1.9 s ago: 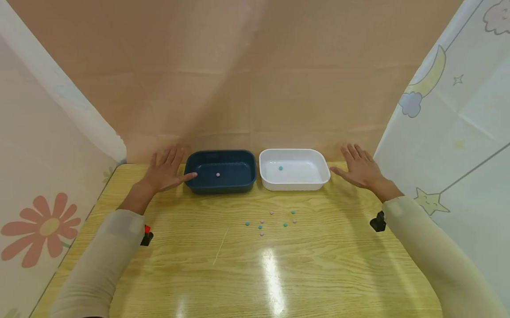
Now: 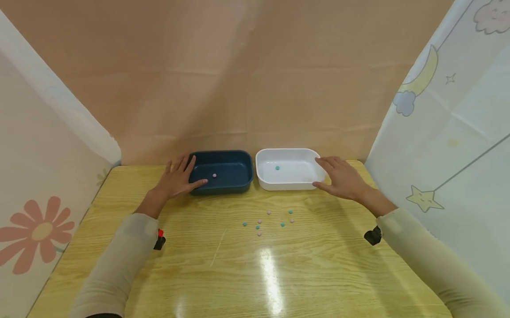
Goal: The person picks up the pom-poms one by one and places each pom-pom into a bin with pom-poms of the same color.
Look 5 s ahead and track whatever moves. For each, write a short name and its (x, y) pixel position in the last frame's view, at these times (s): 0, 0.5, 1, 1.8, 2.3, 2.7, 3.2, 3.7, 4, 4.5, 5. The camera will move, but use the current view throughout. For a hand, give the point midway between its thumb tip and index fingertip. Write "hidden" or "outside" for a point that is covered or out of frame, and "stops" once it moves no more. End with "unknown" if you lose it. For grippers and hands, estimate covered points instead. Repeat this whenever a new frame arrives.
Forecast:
right hand: (321, 173) (314, 179) (305, 186) (291, 200) (283, 205) (278, 211) (274, 213) (272, 216) (272, 216) (271, 216) (269, 212)

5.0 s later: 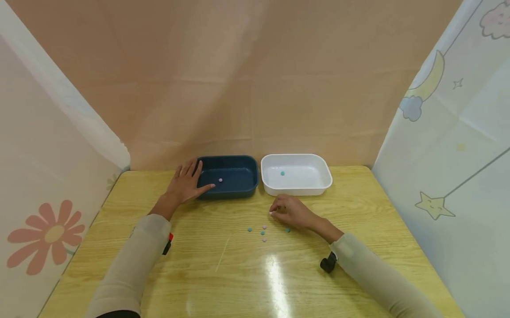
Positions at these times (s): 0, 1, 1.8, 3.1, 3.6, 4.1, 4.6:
small pink pom-pom: (271, 214) (262, 197) (256, 183) (249, 169) (249, 169) (249, 178) (249, 178)
right hand: (274, 217) (265, 200) (259, 185) (252, 172) stops

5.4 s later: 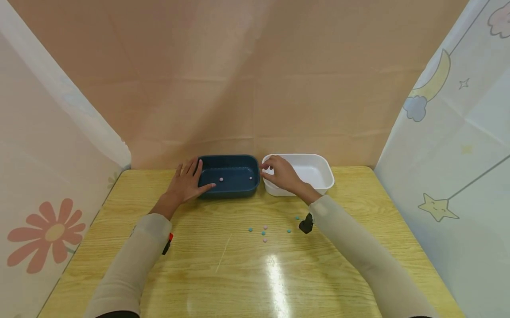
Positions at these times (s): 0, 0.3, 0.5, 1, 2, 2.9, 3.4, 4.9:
right hand: (264, 172) (266, 176) (267, 179) (268, 187) (272, 208) (272, 224) (270, 229) (267, 231)

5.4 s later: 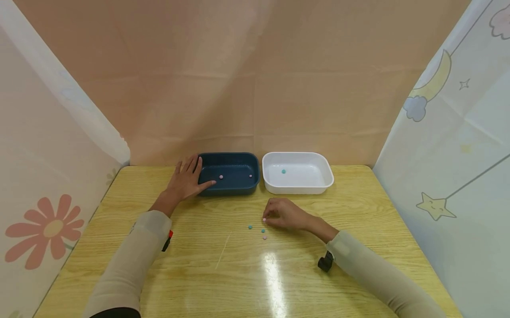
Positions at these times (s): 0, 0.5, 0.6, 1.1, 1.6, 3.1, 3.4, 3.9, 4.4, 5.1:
small pink pom-pom: (265, 220) (263, 211) (263, 209) (262, 199) (257, 190) (253, 171) (252, 168) (251, 167) (251, 167) hidden
right hand: (267, 223) (267, 214) (267, 212) (265, 201) (261, 193) (256, 173) (255, 171) stops

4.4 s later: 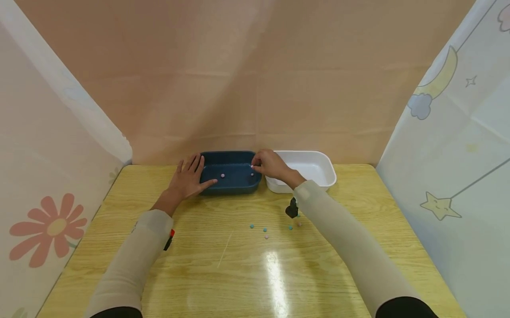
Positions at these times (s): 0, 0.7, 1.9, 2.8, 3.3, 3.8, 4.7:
right hand: (255, 168) (257, 167) (266, 176) (270, 189) (276, 201) (278, 215) (274, 235)

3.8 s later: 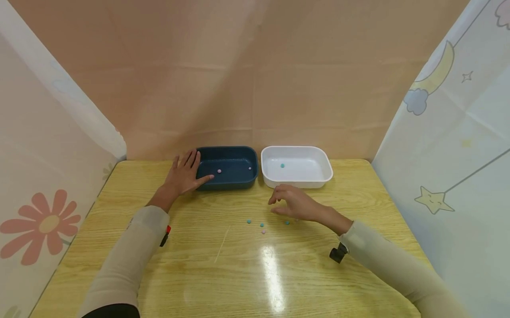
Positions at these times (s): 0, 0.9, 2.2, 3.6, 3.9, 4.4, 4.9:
small pink pom-pom: (263, 232) (263, 232) (263, 232) (264, 227) (264, 222) (264, 211) (262, 198)
right hand: (274, 211) (271, 231) (266, 237) (267, 232) (268, 226) (267, 215) (265, 202)

